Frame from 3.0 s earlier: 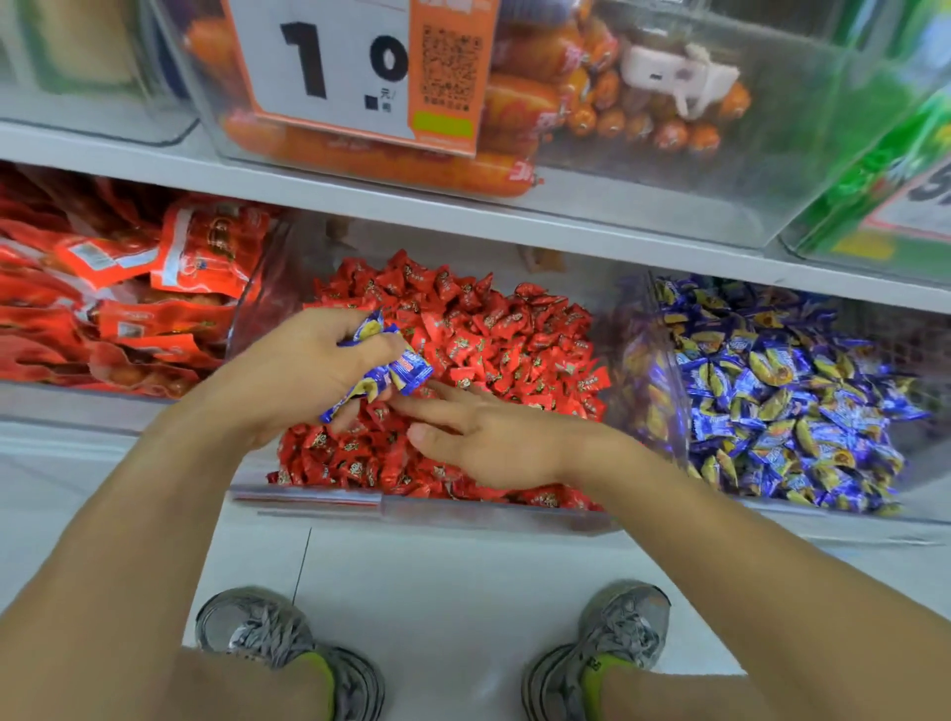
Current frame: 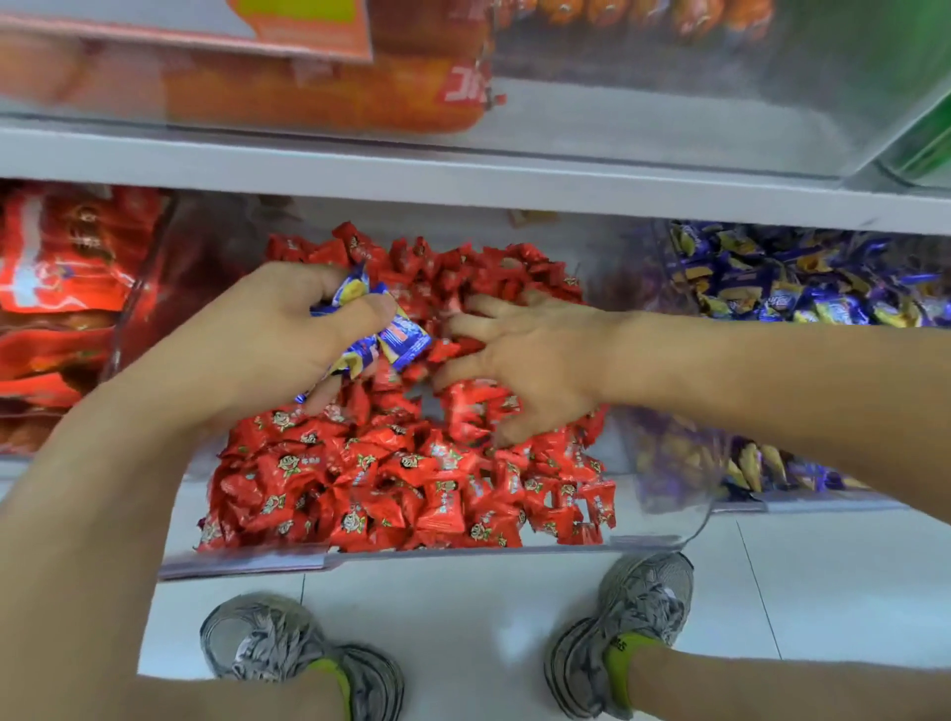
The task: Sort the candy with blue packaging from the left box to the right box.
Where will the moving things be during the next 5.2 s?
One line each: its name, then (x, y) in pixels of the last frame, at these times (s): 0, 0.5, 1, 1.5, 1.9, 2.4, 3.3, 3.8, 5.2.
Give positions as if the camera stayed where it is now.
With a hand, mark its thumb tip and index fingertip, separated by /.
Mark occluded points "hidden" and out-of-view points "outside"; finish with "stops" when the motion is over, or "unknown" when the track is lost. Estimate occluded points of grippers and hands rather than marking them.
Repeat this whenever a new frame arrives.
handful of blue-wrapped candies: (369, 330) (341, 335) (315, 339) (310, 411) (447, 456) (938, 375) hidden hidden hidden
clear bin of red candies: (423, 401) (423, 401) (423, 401) (423, 401) (423, 401) (423, 401) (423, 401) (420, 404) (429, 340)

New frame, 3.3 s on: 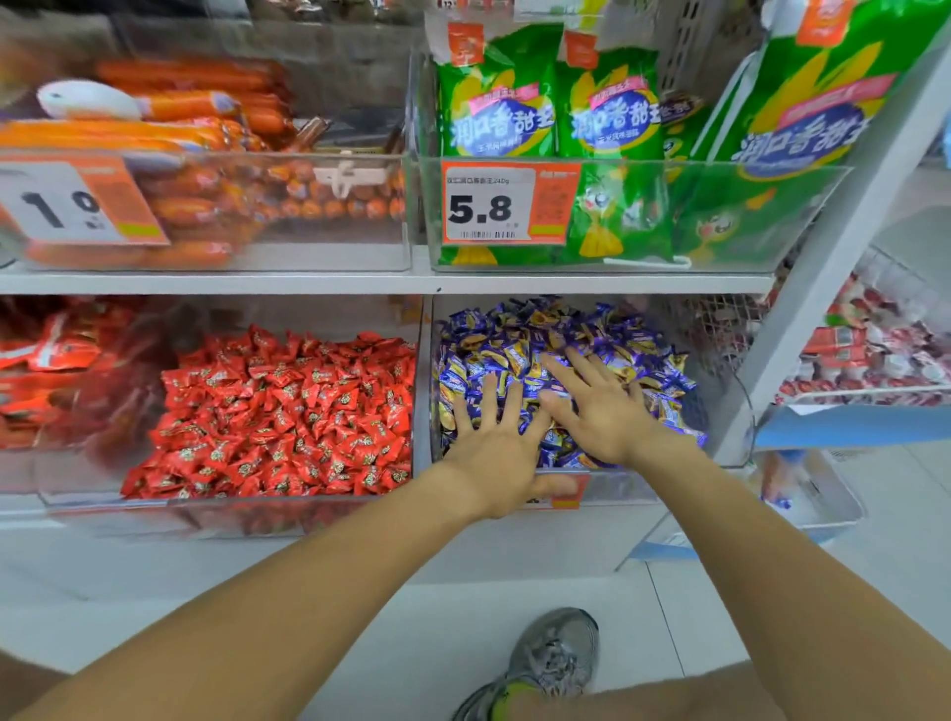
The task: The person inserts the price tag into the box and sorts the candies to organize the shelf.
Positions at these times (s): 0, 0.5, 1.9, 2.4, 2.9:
clear bin of red candies: (267, 416) (261, 418) (288, 387) stops
clear bin of blue candies: (576, 398) (576, 398) (577, 392) (566, 386) (562, 377)
left hand: (574, 480)/(549, 393) (305, 505)/(307, 469) (500, 488)/(518, 452) (499, 452)/(505, 439) (479, 446)/(508, 415)
right hand: (542, 392)/(542, 355) (383, 493)/(368, 462) (647, 480)/(649, 454) (654, 454)/(666, 448) (639, 441)/(647, 432)

